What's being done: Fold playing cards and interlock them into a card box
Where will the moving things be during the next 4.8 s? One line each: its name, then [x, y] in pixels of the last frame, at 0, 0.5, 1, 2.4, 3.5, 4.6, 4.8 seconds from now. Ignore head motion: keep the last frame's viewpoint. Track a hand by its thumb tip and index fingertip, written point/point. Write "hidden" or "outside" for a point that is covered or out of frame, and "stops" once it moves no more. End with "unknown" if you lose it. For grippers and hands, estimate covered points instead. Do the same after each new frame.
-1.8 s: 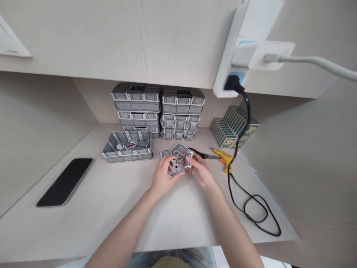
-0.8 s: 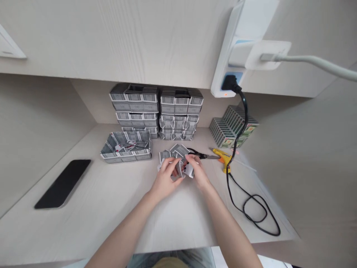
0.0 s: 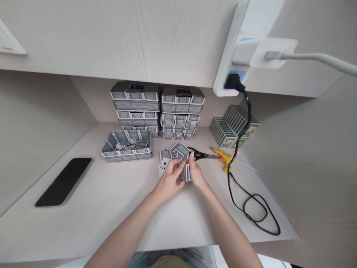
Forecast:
left hand: [180, 181]/[188, 161] [181, 181]/[187, 161] [181, 181]/[187, 162] [188, 183]/[187, 163] [181, 178]/[184, 159] [185, 180]/[185, 159] [185, 179]/[185, 159]
right hand: [191, 155]/[179, 164] [189, 155]/[179, 165] [189, 156]/[182, 165] [189, 154]/[180, 167] [186, 162]/[182, 156] [184, 170]/[178, 159] [184, 170]/[179, 159]

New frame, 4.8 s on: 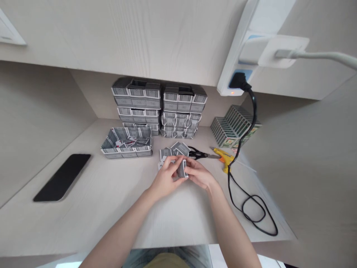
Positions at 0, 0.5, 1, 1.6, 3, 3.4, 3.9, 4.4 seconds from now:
folded grey-backed card piece: [182, 169] [183, 169] [183, 167] [185, 167] [180, 160] [182, 162] [178, 159] [177, 160]
left hand: [185, 178]/[185, 158] [178, 178]/[186, 158] [177, 174]/[187, 160] [178, 173]/[186, 161] [174, 157]/[179, 162] [180, 168]/[182, 162] [174, 168]/[177, 152] [173, 169]/[177, 153]
right hand: [185, 169]/[179, 158] [182, 171]/[179, 160] [182, 165]/[181, 163] [184, 159]/[181, 160] [184, 160]/[185, 155] [185, 161]/[185, 154] [183, 160]/[182, 157] [182, 161]/[182, 160]

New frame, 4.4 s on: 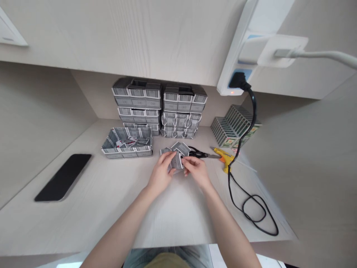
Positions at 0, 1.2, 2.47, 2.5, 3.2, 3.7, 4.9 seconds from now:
folded grey-backed card piece: [177, 160] [177, 162] [178, 159] [178, 159] [175, 166] [174, 162] [159, 153]
left hand: [173, 169]/[177, 153] [173, 171]/[179, 156] [176, 168]/[177, 152] [177, 168]/[177, 152] [171, 160]/[171, 167] [174, 162]/[169, 173] [156, 150]/[158, 152]
right hand: [182, 161]/[182, 160] [180, 161]/[183, 167] [181, 164]/[181, 162] [181, 163]/[182, 161] [171, 174]/[173, 173] [174, 166]/[176, 169] [172, 175]/[177, 158]

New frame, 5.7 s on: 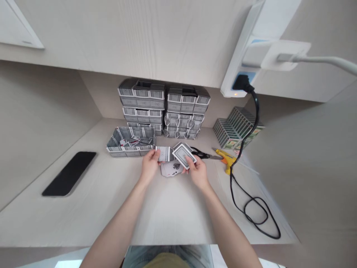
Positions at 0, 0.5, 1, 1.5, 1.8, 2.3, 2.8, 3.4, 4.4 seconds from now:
folded grey-backed card piece: [163, 153] [163, 156] [170, 162] [165, 157] stops
two of spades playing card: [184, 155] [178, 162] [179, 167] [176, 159] [175, 157] stops
left hand: [161, 149]/[162, 153] [164, 152]/[165, 156] [170, 157]/[171, 158] [168, 155]/[166, 155] [163, 151]/[163, 154] [162, 150]/[162, 152] [162, 151]/[161, 152] [163, 152]/[160, 152] [167, 154]/[165, 154]
right hand: [188, 157]/[186, 163] [180, 163]/[180, 167] [178, 165]/[180, 168] unknown

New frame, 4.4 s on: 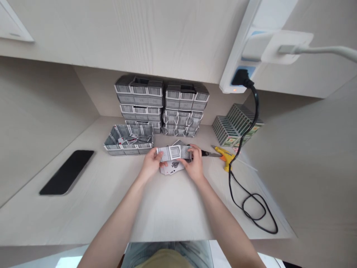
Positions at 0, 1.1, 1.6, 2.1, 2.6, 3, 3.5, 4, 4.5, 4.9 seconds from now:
folded grey-backed card piece: [163, 153] [160, 156] [162, 157] [164, 159] [167, 160] [167, 160] [166, 160] [168, 161] [167, 158] [162, 154]
two of spades playing card: [175, 152] [172, 159] [172, 161] [173, 162] [173, 163] [173, 164] hidden hidden hidden hidden
folded grey card square: [186, 152] [182, 162] [182, 164] [181, 164] [180, 165] [179, 165] [179, 166] [179, 165] [177, 163] [176, 152]
left hand: [165, 152]/[164, 152] [166, 153]/[162, 156] [167, 153]/[163, 157] [169, 155]/[166, 158] [172, 156]/[169, 159] [172, 156]/[168, 160] [171, 156]/[167, 161] [174, 159]/[169, 160] [172, 158]/[168, 158] [167, 153]/[161, 153]
right hand: [180, 158]/[188, 152] [174, 169]/[179, 156] [173, 171]/[178, 156] [172, 172]/[177, 156] unknown

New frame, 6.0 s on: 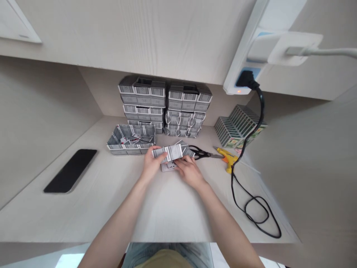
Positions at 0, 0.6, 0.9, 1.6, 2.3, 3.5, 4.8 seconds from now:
folded grey-backed card piece: [161, 153] [163, 152] [161, 148] [166, 151] [165, 155] [170, 164] [169, 152]
folded grey card square: [175, 152] [177, 150] [176, 148] [180, 151] [178, 154] [180, 167] [180, 152]
flat grey-backed playing card: [171, 165] [172, 164] [176, 160] [185, 160] [186, 155] [183, 165] [189, 151]
left hand: [167, 153]/[161, 149] [165, 154]/[165, 153] [160, 154]/[166, 155] [163, 160]/[171, 157] [168, 152]/[165, 150] [171, 157]/[169, 159] [173, 159]/[171, 145]
right hand: [175, 169]/[171, 162] [176, 169]/[172, 169] [184, 162]/[180, 164] [190, 157]/[189, 151] [183, 159]/[183, 150] [174, 176]/[176, 160] [188, 159]/[188, 148]

